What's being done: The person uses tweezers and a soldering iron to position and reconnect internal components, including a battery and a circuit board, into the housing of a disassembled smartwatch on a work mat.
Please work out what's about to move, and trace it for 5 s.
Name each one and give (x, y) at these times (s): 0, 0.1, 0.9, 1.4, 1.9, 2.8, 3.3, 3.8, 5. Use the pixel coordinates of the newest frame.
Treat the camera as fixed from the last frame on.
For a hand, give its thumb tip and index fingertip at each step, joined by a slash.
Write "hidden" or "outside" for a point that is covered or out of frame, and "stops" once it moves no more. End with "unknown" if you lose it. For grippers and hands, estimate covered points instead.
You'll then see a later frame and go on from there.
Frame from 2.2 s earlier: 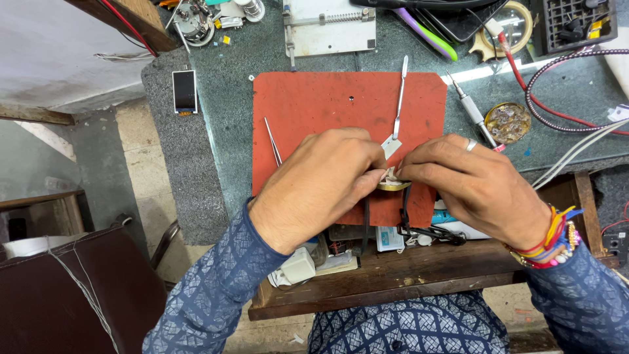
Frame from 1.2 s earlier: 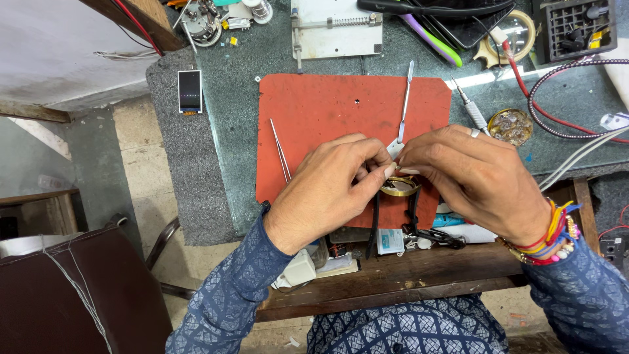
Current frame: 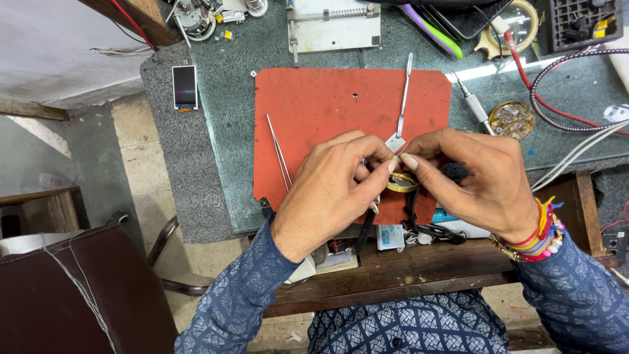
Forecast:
gold smartwatch housing with black strap: (401, 182) (401, 182) (401, 183) (400, 182) (401, 181) (396, 180) (393, 184) (393, 191) (391, 241)
round watch circuit board with battery: hidden hidden hidden hidden hidden (354, 151) (354, 151) (354, 159) (386, 221)
small beige scrap of tape: hidden hidden (401, 151) hidden hidden (425, 135) stops
left hand: (389, 167)/(386, 167) (391, 166)/(385, 167) (390, 164)/(386, 164) (385, 170)/(383, 164) (387, 167)/(383, 163) (383, 166)/(383, 164) (342, 148)/(346, 133) (347, 167)/(352, 133) (374, 223)/(392, 203)
right hand: (413, 162)/(412, 151) (413, 161)/(413, 151) (412, 154)/(415, 147) (437, 126)/(440, 117) (470, 136)/(456, 115) (411, 201)/(405, 170) (408, 191)/(397, 172) (406, 196)/(395, 179) (429, 261)/(395, 230)

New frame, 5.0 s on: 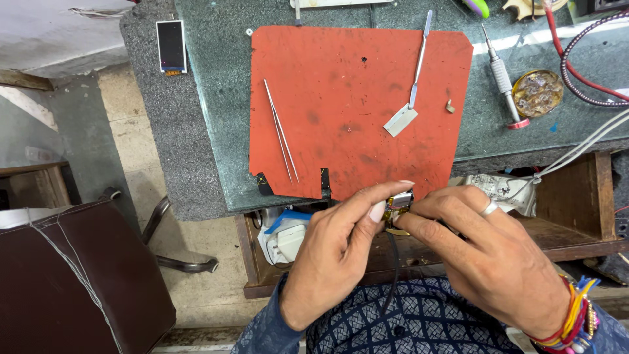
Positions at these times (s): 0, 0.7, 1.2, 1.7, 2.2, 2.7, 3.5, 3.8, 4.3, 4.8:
gold smartwatch housing with black strap: (399, 226) (405, 240) (410, 250) (410, 266) (393, 169) (371, 74) (370, 115) (370, 130) stops
round watch circuit board with battery: (398, 206) (401, 216) (404, 223) (405, 241) (293, 134) (231, 132) (209, 148) (216, 170) (366, 110) (376, 113)
pointed metal tweezers: (281, 132) (281, 132) (281, 132) (281, 132) (281, 132) (281, 132) (281, 132) (256, 124) (444, 81) (423, 133)
left hand: (383, 207)/(403, 185) (393, 228)/(411, 206) (385, 233)/(403, 207) (392, 247)/(410, 225) (280, 146)/(272, 104) (215, 142)/(199, 100) (198, 161)/(186, 129) (209, 177)/(190, 141) (345, 115)/(364, 90) (352, 115)/(372, 82)
right hand: (441, 249)/(406, 216) (443, 267)/(405, 229) (445, 263)/(423, 240) (454, 285)/(424, 261) (408, 177)/(405, 170) (377, 102)/(380, 97) (294, 149)/(277, 137) (265, 116)/(249, 102) (471, 87)/(457, 72) (438, 144)/(415, 128)

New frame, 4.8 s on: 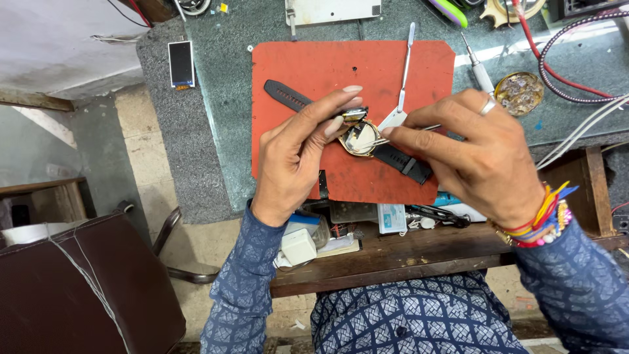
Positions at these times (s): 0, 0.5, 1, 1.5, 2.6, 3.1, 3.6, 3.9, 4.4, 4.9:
round watch circuit board with battery: (352, 116) (352, 114) (349, 112) (347, 112) (347, 114) (351, 113) (367, 109) (369, 111) (378, 106) hidden
pointed metal tweezers: (401, 135) (390, 128) (388, 126) (385, 128) (382, 129) (378, 119) (386, 120) (389, 120) (392, 121) (391, 116)
left hand: (336, 121)/(351, 91) (330, 122)/(352, 95) (331, 117)/(349, 92) (330, 117)/(349, 94) (330, 119)/(350, 95) (330, 120)/(354, 91) (332, 129)/(368, 92) (338, 126)/(370, 92) (348, 118)/(380, 87) (343, 123)/(384, 94)
right hand: (416, 145)/(393, 131) (412, 138)/(379, 126) (409, 136)/(383, 122) (403, 139)/(380, 124) (399, 133)/(375, 125) (411, 113)/(384, 112) (408, 113)/(389, 112) (402, 114)/(393, 113) (413, 118)/(399, 116) (413, 115)/(398, 111)

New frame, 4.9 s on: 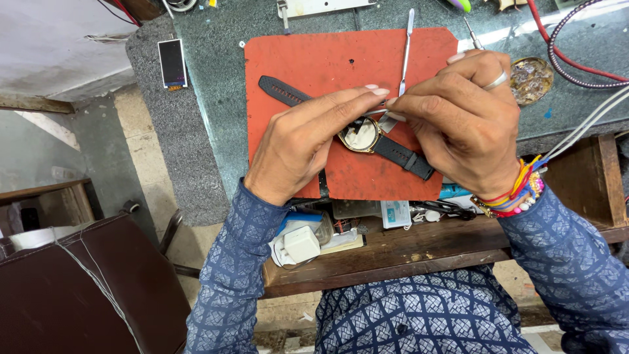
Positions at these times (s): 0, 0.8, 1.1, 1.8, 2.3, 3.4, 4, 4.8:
pointed metal tweezers: (389, 110) (386, 111) (388, 113) (392, 112) (404, 135) (395, 147) (393, 116) (393, 117)
left hand: (340, 119)/(379, 88) (351, 122)/(380, 93) (353, 125)/(380, 100) (348, 122)/(373, 96) (352, 122)/(369, 95) (344, 122)/(363, 93) (341, 123)/(359, 93) (356, 123)/(360, 93)
right hand: (412, 108)/(397, 105) (407, 113)/(394, 105) (407, 112)/(393, 107) (416, 114)/(405, 105) (385, 118)/(393, 92) (382, 126)/(388, 111) (398, 143)/(393, 97) (425, 122)/(399, 105)

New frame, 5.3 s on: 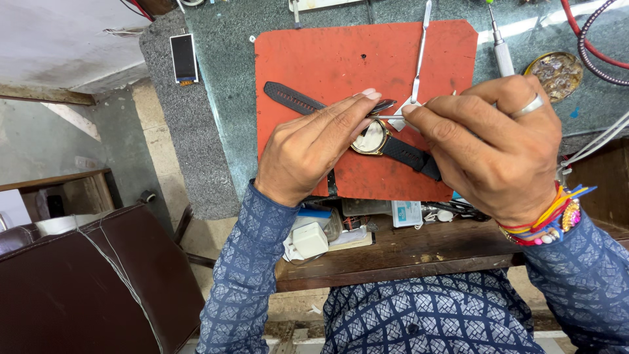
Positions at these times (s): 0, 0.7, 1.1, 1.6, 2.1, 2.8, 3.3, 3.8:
pointed metal tweezers: (403, 118) (400, 123) (401, 122) (435, 108) (408, 143) stops
left hand: (367, 124)/(372, 93) (362, 126)/(373, 95) (359, 124)/(371, 94) (358, 124)/(372, 93) (357, 122)/(374, 91) stops
right hand: (425, 123)/(409, 107) (437, 128)/(409, 112) (433, 132)/(413, 115) (435, 106)/(431, 81) (390, 119)/(395, 99) (395, 118)/(398, 101) stops

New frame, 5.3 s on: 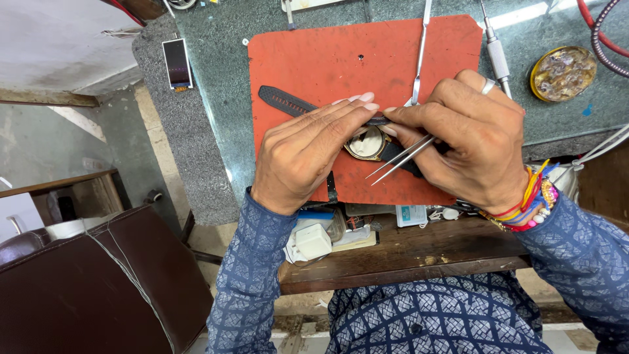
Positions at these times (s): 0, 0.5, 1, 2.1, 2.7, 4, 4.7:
round watch circuit board with battery: (376, 120) (374, 122) (374, 123) (376, 119) (368, 120) (373, 124) (372, 94)
pointed metal tweezers: (407, 155) (408, 158) (403, 164) (398, 153) (392, 158) (391, 148) (406, 80)
left hand: (352, 125)/(369, 99) (361, 126)/(366, 100) (361, 128)/(366, 102) (361, 127)/(365, 102) (364, 129)/(362, 89) (352, 129)/(359, 106) (343, 166)/(335, 110)
right hand: (392, 128)/(395, 110) (392, 130)/(395, 113) (396, 129)/(394, 115) (389, 133)/(392, 109) (386, 128)/(386, 103) (400, 135)/(384, 112) (407, 94)/(406, 71)

